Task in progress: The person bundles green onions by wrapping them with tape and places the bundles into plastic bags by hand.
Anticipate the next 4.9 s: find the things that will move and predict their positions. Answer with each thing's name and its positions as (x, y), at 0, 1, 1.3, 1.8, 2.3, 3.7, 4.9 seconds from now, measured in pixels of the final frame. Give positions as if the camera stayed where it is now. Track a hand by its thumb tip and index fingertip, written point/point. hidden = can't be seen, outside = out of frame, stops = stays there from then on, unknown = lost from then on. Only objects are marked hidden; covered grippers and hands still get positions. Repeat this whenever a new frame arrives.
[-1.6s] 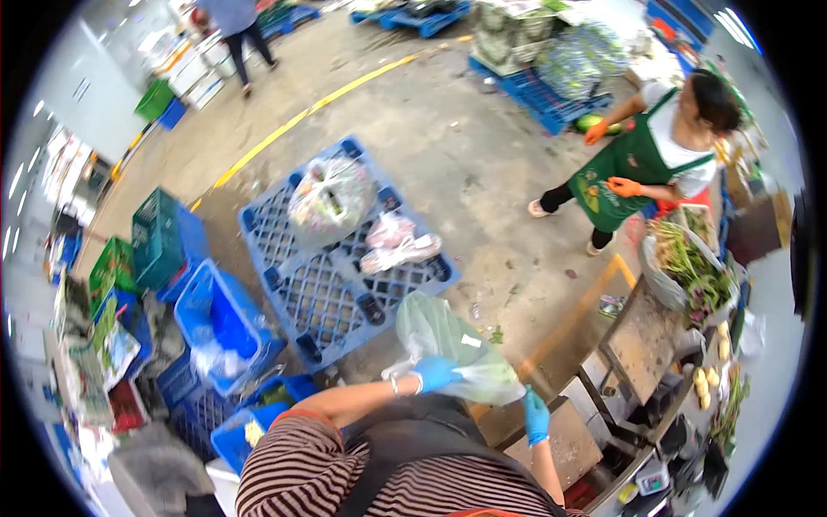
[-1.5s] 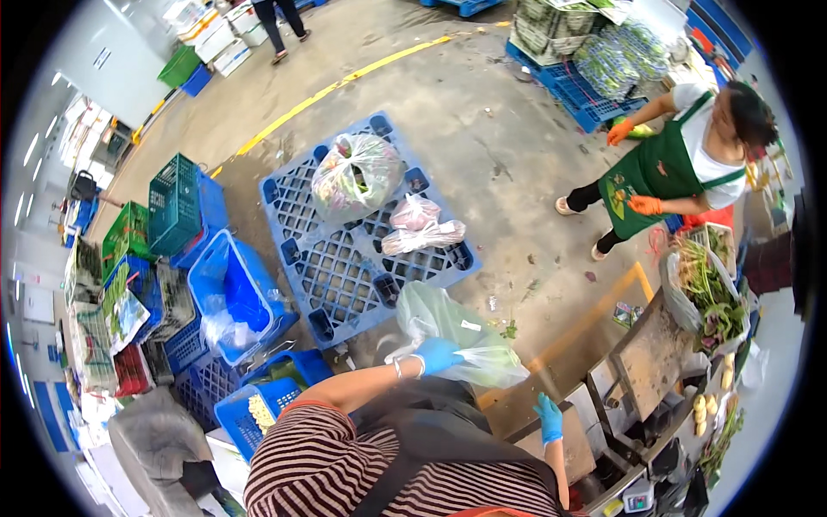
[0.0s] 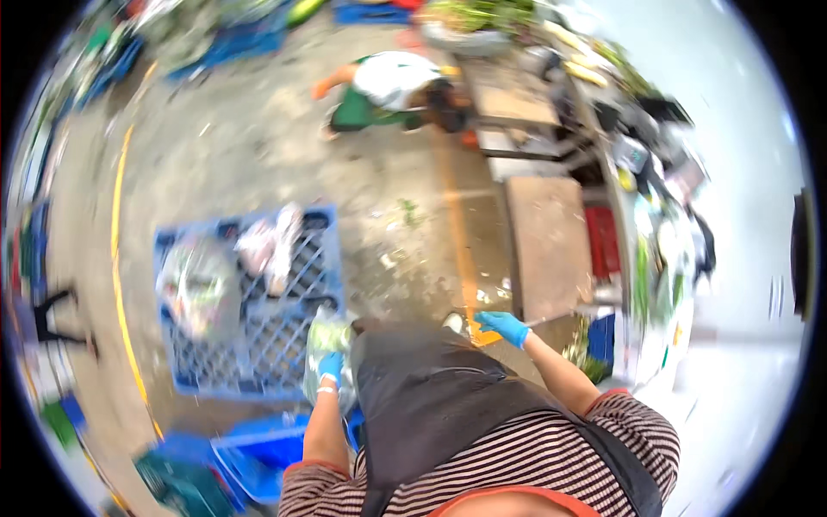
small tied plastic bag of green vegetables: (328, 352) hidden hidden hidden (344, 372) stops
large clear plastic bag of green stalks: hidden (671, 284) (671, 284) (671, 284) (669, 288) (662, 277) (581, 256)
left hand: (341, 358)/(342, 361) (491, 284)/(489, 285) (542, 287)/(539, 286) (651, 338)/(649, 338) (647, 332)/(645, 327) (634, 308)/(632, 293) (542, 309)/(519, 305)
right hand: (481, 317)/(475, 318) (539, 390)/(528, 394) (584, 383)/(572, 383) (680, 322)/(678, 318) (676, 273)/(688, 257) (737, 249)/(735, 248) (645, 264)/(639, 265)

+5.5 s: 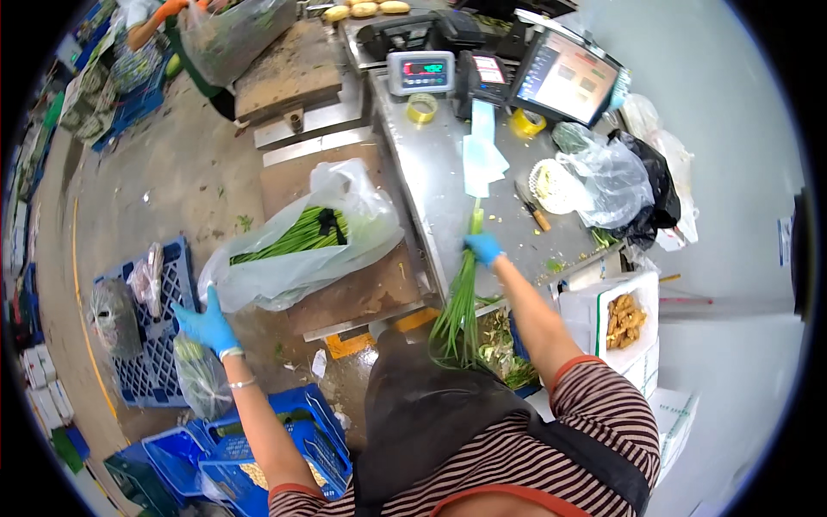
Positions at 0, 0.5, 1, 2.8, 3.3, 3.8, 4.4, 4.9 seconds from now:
large clear plastic bag of green stalks: (304, 243) (300, 253) (297, 263) (325, 320) (325, 320) (318, 325) (366, 359) (529, 246)
thin bunch of green stalks: (463, 295) (356, 301) (264, 299) hidden hidden hidden hidden hidden
left hand: (207, 290)/(174, 303) (218, 292)/(221, 283) (243, 333)/(241, 318) (458, 444)/(453, 448) (482, 449)/(484, 447) (479, 478)/(474, 476) (416, 432)/(406, 422) (536, 338)/(517, 309)
right hand: (466, 236)/(469, 238) (307, 234)/(286, 209) (291, 292)/(289, 295) (378, 311)/(360, 305) (457, 427)/(441, 425) (361, 302)/(332, 261) (305, 203)/(288, 222) (683, 75)/(690, 29)

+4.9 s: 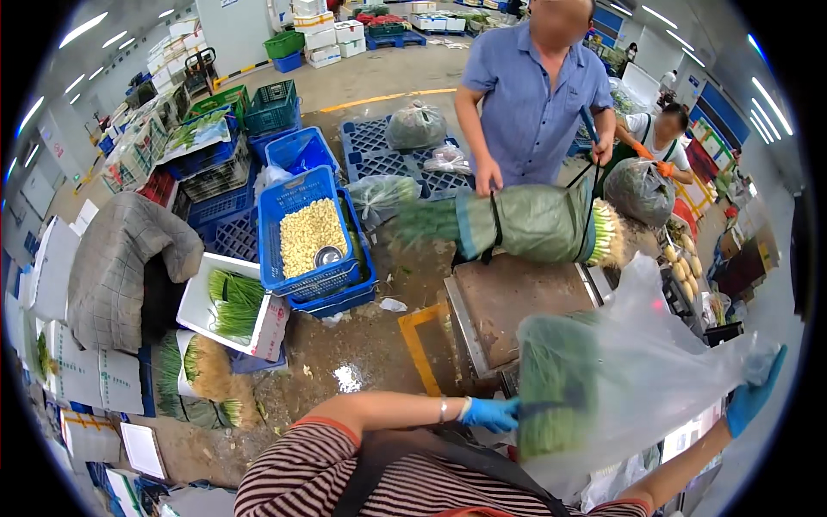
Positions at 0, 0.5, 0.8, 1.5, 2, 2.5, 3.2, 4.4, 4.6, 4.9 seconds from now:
left hand: (520, 427)/(535, 411) (456, 390)/(464, 385) (384, 369)/(391, 364) (361, 366)/(367, 363) (364, 365)/(370, 362) (319, 401)/(318, 400) (329, 411)/(333, 416) (334, 416)/(336, 416) (337, 423)/(337, 423) (329, 420)/(327, 419)
right hand: (754, 370)/(777, 339) (679, 450)/(684, 445) (691, 411)/(704, 416) (670, 401)/(678, 397) (654, 398)/(662, 390) (579, 355)/(582, 347) (478, 315)/(476, 299) (425, 331)/(418, 320) (433, 333)/(430, 325) (477, 336)/(475, 325)

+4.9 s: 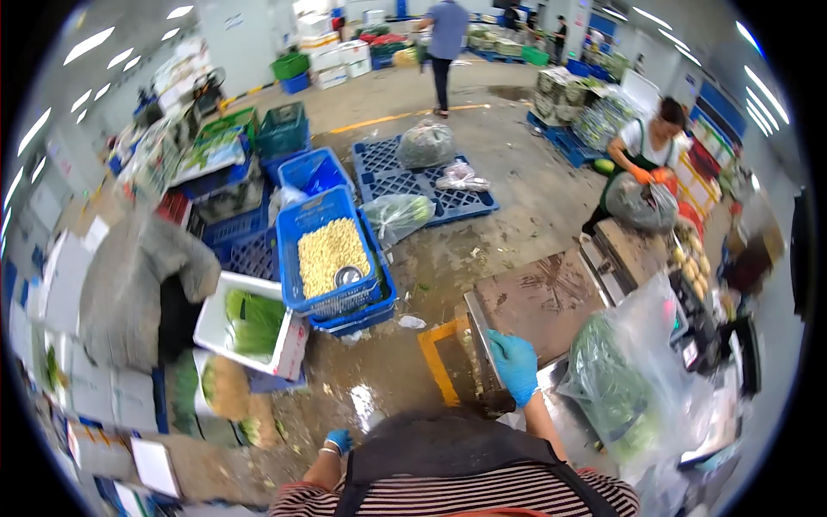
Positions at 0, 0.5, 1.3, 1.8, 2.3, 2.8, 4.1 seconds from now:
large clear plastic bag of green stalks: (627, 381) (627, 381) (631, 386) (608, 242) (538, 263) (528, 277) (531, 267)
left hand: (354, 443)/(352, 443) (405, 350)/(409, 353) (620, 323)/(621, 329) (564, 142)/(572, 144) (498, 205)/(501, 206) (417, 334)/(418, 330) (241, 402)/(242, 402)
right hand: (494, 344)/(492, 334) (636, 357)/(667, 338) (717, 403)/(715, 397) (743, 284)/(752, 281) (623, 270)/(620, 269) (597, 291)/(593, 290) (278, 320)/(279, 318)

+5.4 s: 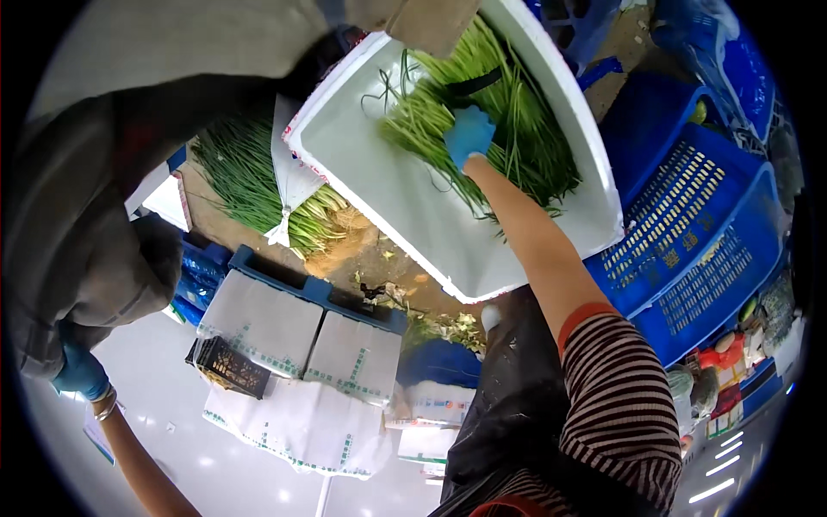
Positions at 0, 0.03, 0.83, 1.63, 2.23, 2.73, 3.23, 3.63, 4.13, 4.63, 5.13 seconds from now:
thick bunch of green stalks: (446, 140) (444, 141) (498, 248) (572, 458) (599, 462) (640, 447) (653, 438) (649, 441) (601, 459) (580, 465) (582, 460)
right hand: (462, 130)/(464, 115) (460, 132)/(464, 114) (467, 297)/(469, 270) (564, 503)/(581, 486) (608, 477)/(615, 471) (642, 462)/(648, 455) (654, 455)/(658, 448) (648, 461)/(652, 453) (574, 473)/(577, 468) (563, 465)/(559, 462) (564, 470)/(572, 462)

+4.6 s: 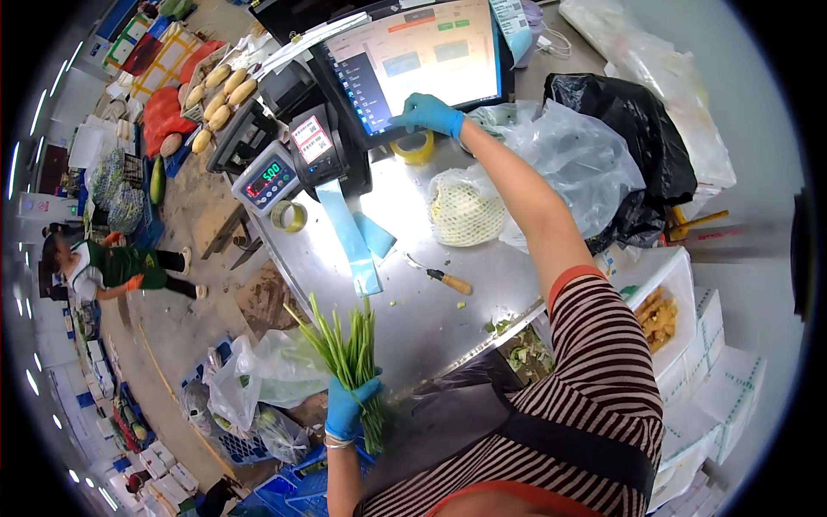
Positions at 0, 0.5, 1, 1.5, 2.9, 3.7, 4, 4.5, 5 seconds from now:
large clear plastic bag of green stalks: (265, 372) (265, 372) (265, 372) (265, 372) (265, 372) (253, 394) (264, 398) (273, 390) (273, 390)
thick bunch of green stalks: (351, 366) (349, 356) (370, 333) (396, 333) (385, 304) (390, 333) stops
handful of green stalks: hidden hidden hidden hidden (565, 269) (280, 365) (275, 387) hidden hidden
left hand: (375, 381)/(368, 362) (371, 364)/(367, 351) (354, 331)/(361, 317) (368, 326)/(378, 315) (421, 349)/(412, 321) (211, 428)/(210, 412) (214, 425)/(215, 410) (223, 432)/(223, 430) (219, 431)/(214, 430)
right hand: (391, 124)/(407, 123) (387, 279)/(368, 261) (359, 306)/(356, 301) (381, 302)/(371, 295) (622, 151)/(609, 153) (292, 346)/(295, 343) (286, 358)/(282, 356) (267, 449)/(254, 433) (298, 410)/(290, 391)

